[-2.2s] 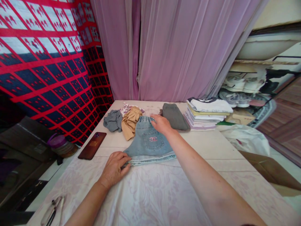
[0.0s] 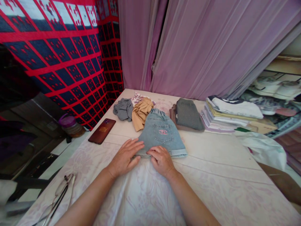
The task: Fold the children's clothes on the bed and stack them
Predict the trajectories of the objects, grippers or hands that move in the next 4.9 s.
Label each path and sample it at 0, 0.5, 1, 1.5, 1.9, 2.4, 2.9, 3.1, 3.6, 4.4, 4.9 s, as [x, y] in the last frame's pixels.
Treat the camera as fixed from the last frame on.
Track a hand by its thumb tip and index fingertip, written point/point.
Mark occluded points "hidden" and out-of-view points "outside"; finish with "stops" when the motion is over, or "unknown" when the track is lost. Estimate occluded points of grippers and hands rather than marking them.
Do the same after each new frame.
light blue denim shorts: [160, 134] [159, 135] [161, 135] [165, 137] [166, 138] [167, 137] [166, 135] [166, 134] [167, 135] [166, 136] [173, 151]
left hand: [137, 158]/[144, 149] [139, 160]/[144, 152] [138, 154]/[142, 153] [150, 162]/[157, 159] [145, 167]/[150, 156] [147, 146]/[151, 147] [158, 140]/[152, 141] [159, 142]/[153, 142] [160, 146]/[163, 144] [161, 156]/[169, 149] [164, 167]/[170, 163]
right hand: [153, 157]/[146, 155] [181, 154]/[178, 154] [181, 149]/[180, 145] [175, 163]/[169, 149] [151, 163]/[151, 157] [157, 161]/[157, 161] [167, 149]/[165, 149] [166, 151]/[167, 143] [169, 152]/[168, 143] [194, 157]/[183, 148] [211, 177]/[198, 166]

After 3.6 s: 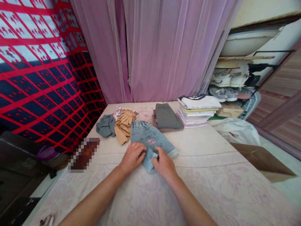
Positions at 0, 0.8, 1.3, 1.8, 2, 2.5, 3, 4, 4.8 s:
light blue denim shorts: [150, 141] [149, 141] [153, 155] [149, 148] [147, 149] [151, 150] [148, 151] [147, 149] [164, 142]
left hand: [145, 154]/[147, 151] [147, 163]/[153, 154] [145, 174]/[153, 168] [136, 139]/[140, 142] [135, 139]/[138, 142] [151, 147]/[150, 139] [143, 141]/[144, 136] [146, 141]/[144, 137] [139, 126]/[140, 125]
right hand: [155, 157]/[153, 148] [178, 155]/[167, 150] [189, 171]/[177, 164] [159, 134]/[160, 125] [158, 137]/[160, 130] [159, 138]/[159, 133] [152, 148]/[151, 139] [156, 145]/[156, 140] [172, 132]/[168, 129]

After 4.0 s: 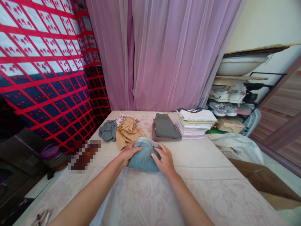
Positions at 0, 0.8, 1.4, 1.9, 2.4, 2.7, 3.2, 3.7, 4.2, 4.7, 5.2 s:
light blue denim shorts: [145, 156] [161, 151] [164, 117] [164, 117] [166, 122] [165, 124] [164, 124] [166, 124] [166, 121] stops
tan pleated skirt: [127, 132] [127, 132] [127, 132] [127, 132] [127, 132] [127, 132] [127, 132] [127, 132] [127, 132] [132, 131] [135, 150]
left hand: [144, 148]/[143, 143] [138, 133]/[140, 132] [163, 115]/[159, 112] [163, 115]/[161, 112] [166, 114]/[165, 109] [173, 120]/[171, 116] [173, 121]/[171, 116] [174, 118]/[172, 112] [158, 122]/[157, 118] [130, 131]/[131, 129] [141, 174]/[147, 169]
right hand: [153, 153]/[153, 148] [168, 141]/[165, 138] unknown

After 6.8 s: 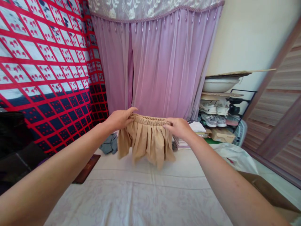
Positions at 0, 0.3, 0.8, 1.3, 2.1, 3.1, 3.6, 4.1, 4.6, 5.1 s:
tan pleated skirt: [147, 139] [141, 137] [139, 170] [140, 172] [141, 178] [141, 177] [140, 174] [139, 170] [139, 165] [134, 172]
left hand: [132, 120]/[136, 113] [122, 150]/[129, 148] [129, 199]/[129, 197] [151, 201]/[149, 181] [134, 154]/[133, 151] [132, 160]/[134, 155] [127, 154]/[126, 157] [118, 158]/[117, 160] [117, 153]/[119, 156] [117, 161]/[117, 162]
right hand: [166, 126]/[165, 124] [165, 150]/[159, 145] [162, 199]/[159, 197] [171, 166]/[170, 173] [161, 157]/[161, 152] [156, 159]/[153, 159] [167, 160]/[165, 162] [169, 161]/[167, 162] [171, 152]/[174, 155] [155, 160]/[152, 154]

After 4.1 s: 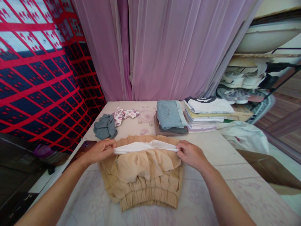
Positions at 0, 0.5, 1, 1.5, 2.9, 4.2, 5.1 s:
tan pleated skirt: [143, 171] [145, 169] [139, 173] [140, 179] [137, 178] [139, 175] [131, 153]
left hand: [114, 149]/[114, 151] [113, 145]/[115, 147] [113, 154]/[115, 154] [116, 147]/[119, 146] [106, 147]/[106, 147] [106, 140]/[108, 134] [110, 143]/[109, 144]
right hand: [179, 150]/[177, 151] [187, 143]/[189, 146] [163, 150]/[158, 142] [176, 137]/[176, 143] [162, 144]/[162, 144] [176, 140]/[174, 139] [180, 137]/[177, 136]

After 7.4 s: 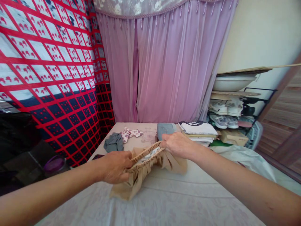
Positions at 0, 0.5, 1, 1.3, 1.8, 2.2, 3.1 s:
tan pleated skirt: [147, 166] [145, 148] [146, 147] [148, 145] [141, 130] [136, 143] [136, 171]
left hand: [131, 177]/[132, 168] [128, 126]/[125, 124] [132, 129]/[130, 125] [132, 133]/[133, 131] [127, 113]/[127, 113] [121, 163]/[126, 160] [147, 172]/[145, 160]
right hand: [164, 146]/[165, 147] [165, 127]/[167, 125] [166, 126]/[165, 123] [166, 129]/[164, 127] [159, 114]/[157, 112] [158, 160]/[150, 156] [160, 156]/[162, 157]

